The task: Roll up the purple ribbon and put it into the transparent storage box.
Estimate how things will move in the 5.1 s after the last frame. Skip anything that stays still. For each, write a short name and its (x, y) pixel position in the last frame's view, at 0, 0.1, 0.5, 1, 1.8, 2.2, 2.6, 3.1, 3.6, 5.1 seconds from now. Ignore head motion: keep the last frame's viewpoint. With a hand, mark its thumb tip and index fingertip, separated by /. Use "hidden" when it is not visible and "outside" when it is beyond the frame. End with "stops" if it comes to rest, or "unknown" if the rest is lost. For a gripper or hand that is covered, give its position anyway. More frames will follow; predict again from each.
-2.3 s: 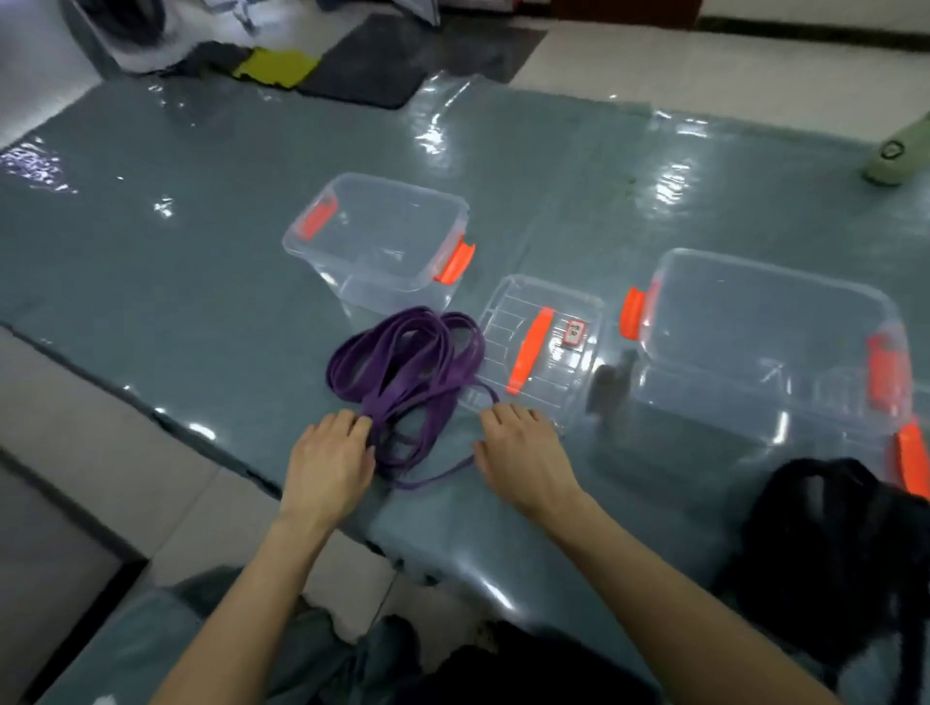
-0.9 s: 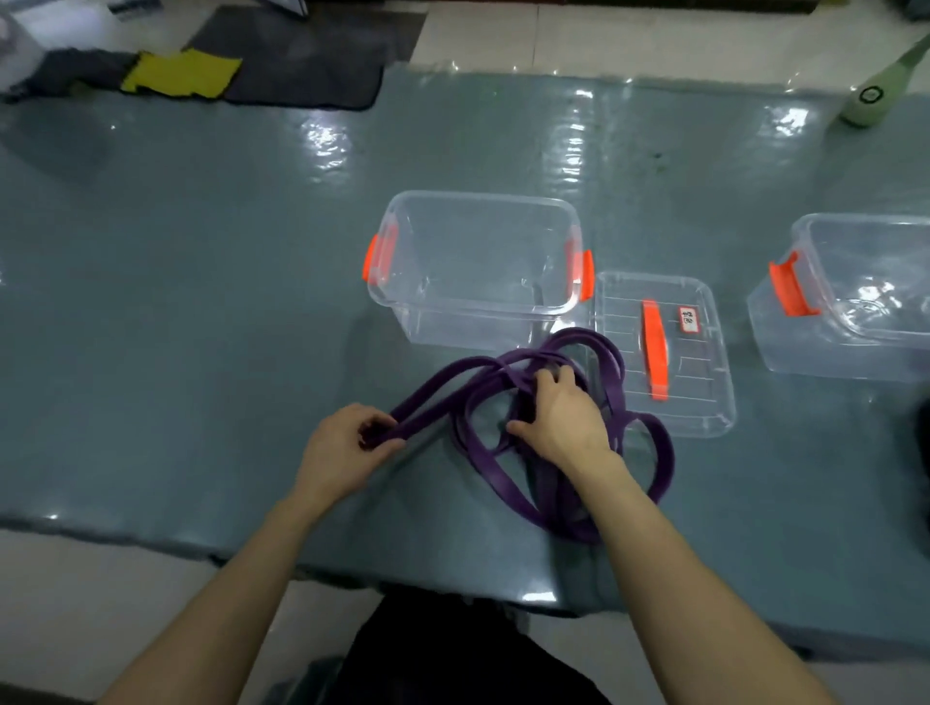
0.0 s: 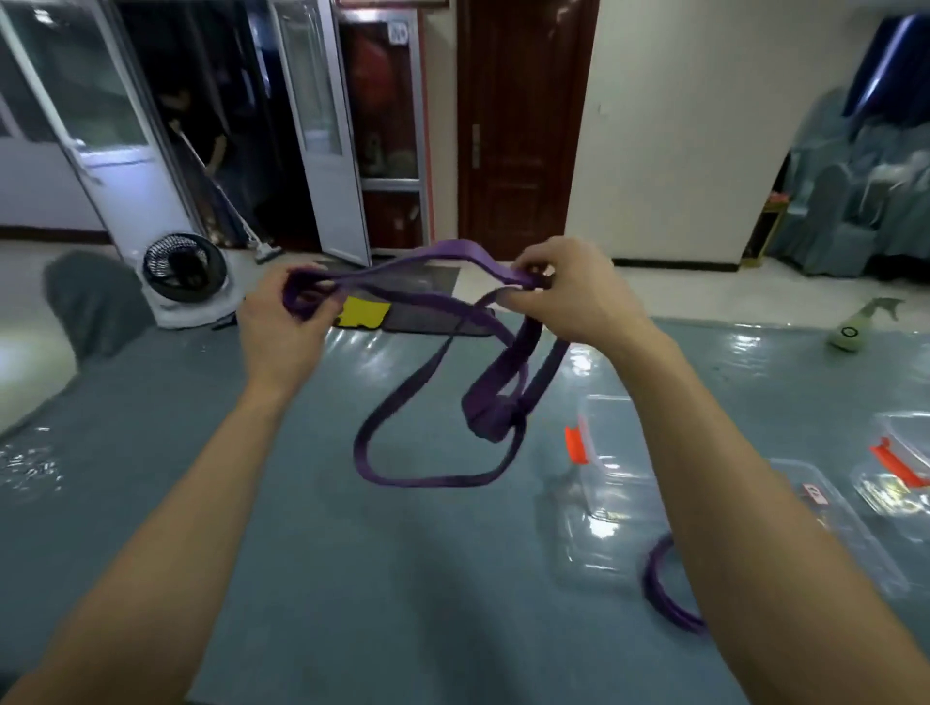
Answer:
purple ribbon: (465, 349) (430, 349) (393, 444) (486, 408) (558, 402) (563, 408) (572, 400) (572, 405) (603, 389) (575, 399)
left hand: (342, 293)/(326, 273) (335, 296)/(321, 274) (321, 390)/(358, 350) (511, 347)/(518, 311) (582, 400)/(582, 373) (571, 409)/(576, 382) (582, 392)/(583, 371) (585, 396)/(592, 381) (608, 390)/(615, 365) (584, 404)/(595, 364)
right hand: (496, 295)/(508, 289) (474, 320)/(492, 313) (485, 378)/(492, 369) (552, 267)/(551, 259) (611, 372)/(598, 393) (616, 380)/(620, 391) (612, 392)/(595, 390) (594, 414)/(603, 403) (623, 389)/(629, 379) (587, 410)/(589, 394)

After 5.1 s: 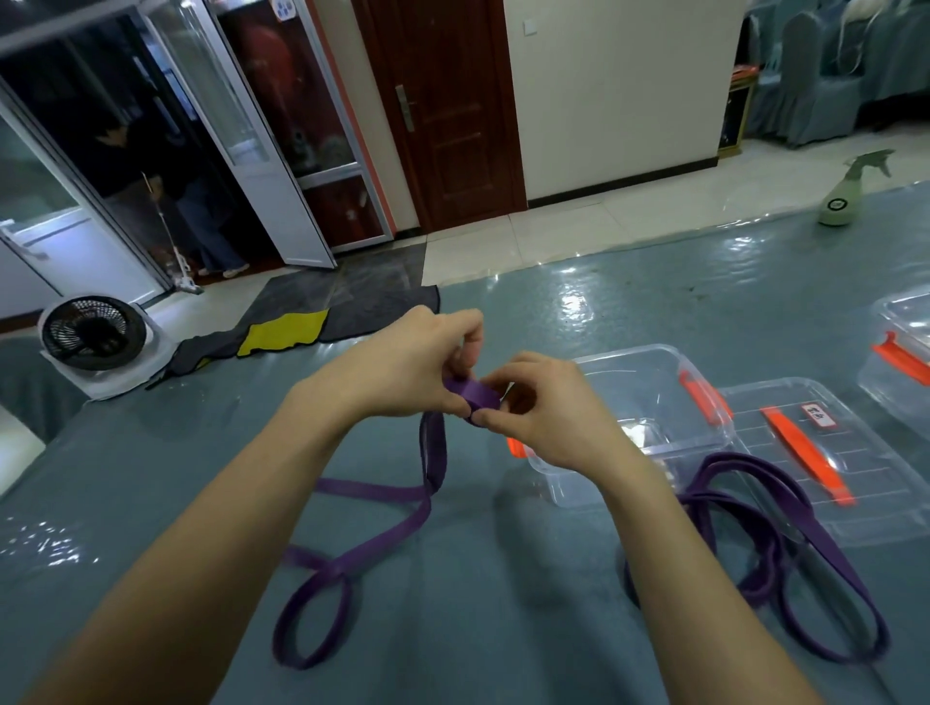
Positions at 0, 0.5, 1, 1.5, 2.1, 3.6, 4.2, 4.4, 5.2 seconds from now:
purple ribbon: (458, 407) (487, 347) (453, 408) (471, 353) (456, 373) (457, 345) (447, 405) (463, 382) (444, 411)
left hand: (472, 410)/(466, 358) (485, 372)/(480, 330) (453, 421)/(458, 391) (469, 383)/(466, 348) (449, 398)/(451, 358) (440, 369)/(440, 329) (441, 414)/(445, 388) (442, 396)/(451, 353) (447, 423)/(449, 396)
right hand: (477, 417)/(481, 394) (508, 358)/(499, 340) (459, 426)/(467, 401) (485, 370)/(483, 355) (474, 379)/(481, 370) (488, 360)/(476, 350) (440, 426)/(458, 412) (461, 400)/(469, 377) (438, 433)/(454, 414)

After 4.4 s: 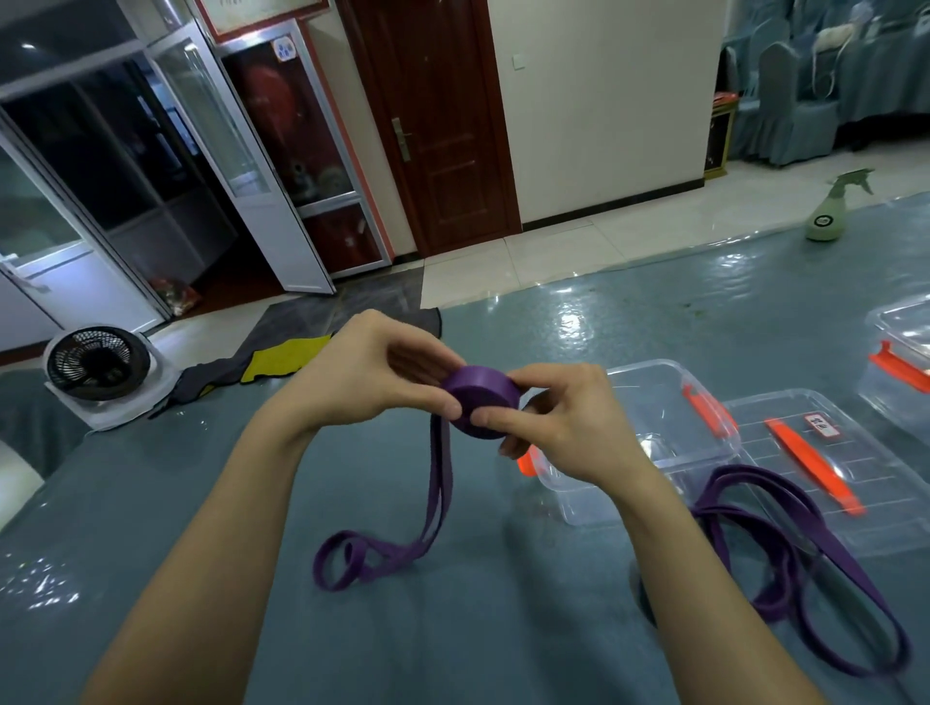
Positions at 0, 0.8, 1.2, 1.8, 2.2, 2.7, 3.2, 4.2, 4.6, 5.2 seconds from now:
purple ribbon: (478, 400) (458, 429) (462, 423) (461, 432) (461, 426) (468, 396) (461, 443) (320, 447) (320, 445) (348, 515)
left hand: (458, 413)/(465, 372) (462, 441)/(463, 414) (469, 438)/(471, 403) (460, 446)/(459, 418) (460, 444)/(459, 411) (451, 414)/(451, 381) (454, 459)/(458, 417) (323, 454)/(328, 419) (297, 464)/(308, 430) (342, 523)/(347, 497)
right hand: (477, 417)/(483, 394) (453, 451)/(467, 432) (467, 443)/(474, 421) (459, 461)/(467, 405) (466, 442)/(471, 422) (482, 414)/(479, 389) (455, 464)/(468, 440) (308, 467)/(328, 441) (324, 464)/(333, 443) (343, 525)/(364, 513)

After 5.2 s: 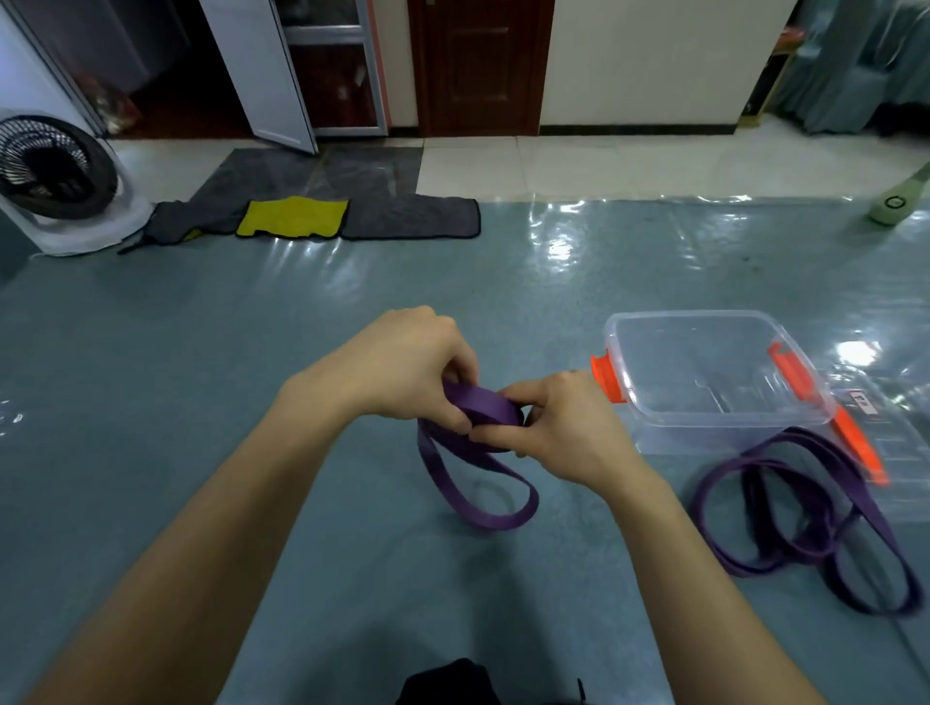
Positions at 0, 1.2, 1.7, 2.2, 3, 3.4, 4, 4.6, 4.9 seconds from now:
purple ribbon: (474, 419) (485, 425) (474, 434) (470, 436) (504, 427) (496, 439) (503, 432) (488, 447) (495, 443)
left hand: (470, 427)/(472, 399) (482, 439)/(479, 409) (465, 448)/(468, 419) (456, 453)/(456, 425) (424, 442)/(408, 423) (368, 392)/(384, 404) (376, 364)/(388, 376) (375, 418)/(379, 426) (475, 425)/(481, 391)
right hand: (472, 429)/(486, 419) (474, 450)/(488, 411) (466, 456)/(481, 423) (459, 470)/(479, 446) (507, 439)/(539, 450) (511, 454)/(540, 457) (515, 449)/(551, 457) (487, 456)/(517, 458) (496, 459)/(523, 454)

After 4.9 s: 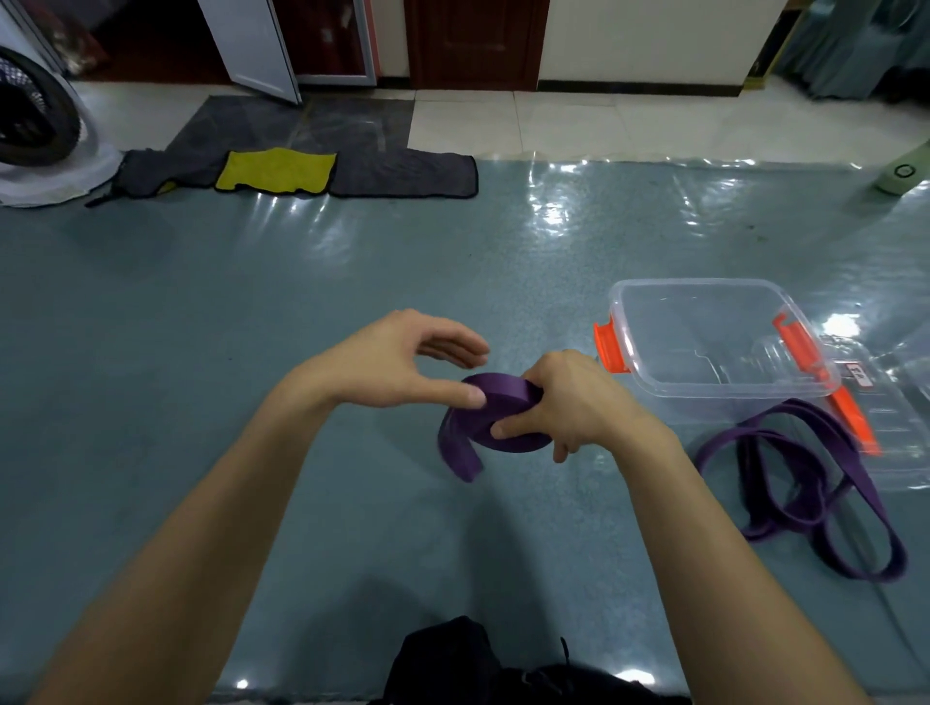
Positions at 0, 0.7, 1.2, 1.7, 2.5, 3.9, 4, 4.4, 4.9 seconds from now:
purple ribbon: (496, 413) (505, 389) (474, 399) (509, 363) (542, 385) (686, 344) (675, 354) (642, 371) (654, 368)
left hand: (478, 394)/(483, 359) (486, 380)/(488, 353) (464, 404)/(465, 371) (464, 372)/(475, 331) (541, 382)/(542, 355) (684, 340)/(669, 320) (676, 352)/(661, 335) (643, 371)/(629, 356) (638, 364)/(615, 359)
right hand: (497, 429)/(525, 424) (499, 408)/(522, 398) (487, 416)/(499, 394) (523, 374)/(526, 356) (547, 402)/(560, 386) (704, 372)/(717, 332) (693, 374)/(704, 344) (655, 389)/(668, 368) (676, 357)/(687, 357)

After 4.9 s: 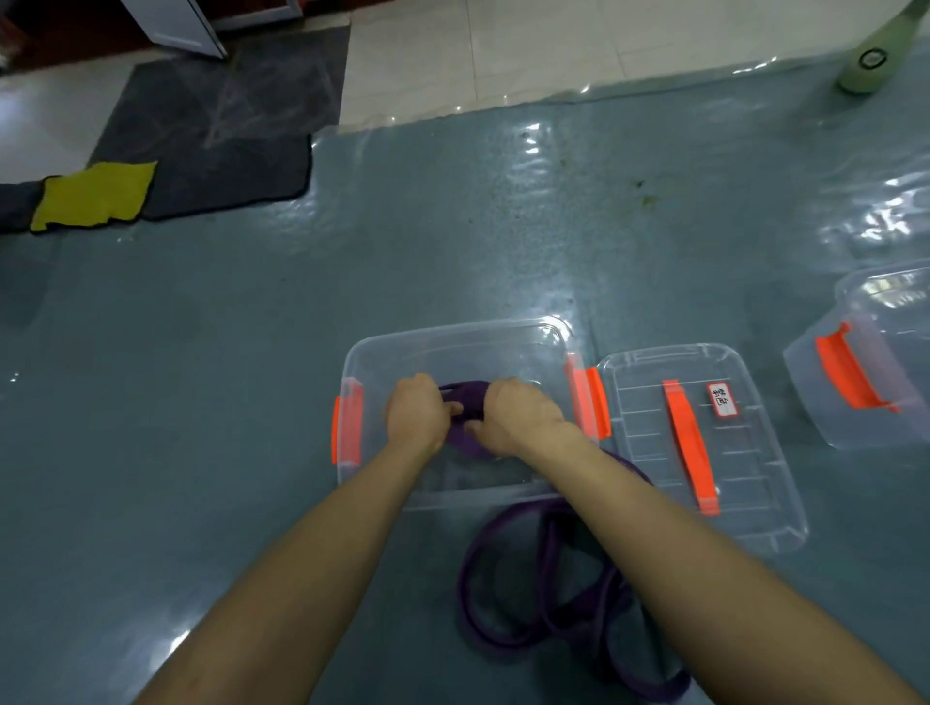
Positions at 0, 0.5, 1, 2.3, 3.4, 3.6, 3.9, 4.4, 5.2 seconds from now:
purple ribbon: (559, 589) (581, 579) (562, 548) (317, 655) outside outside outside hidden outside
left hand: (455, 405)/(427, 403) (527, 491)/(501, 502) (468, 619)/(460, 608) (222, 704)/(230, 698) outside unknown
right hand: (463, 415)/(493, 404) (659, 500)/(653, 508) (656, 627)/(684, 624) (407, 679)/(428, 595) outside outside unknown

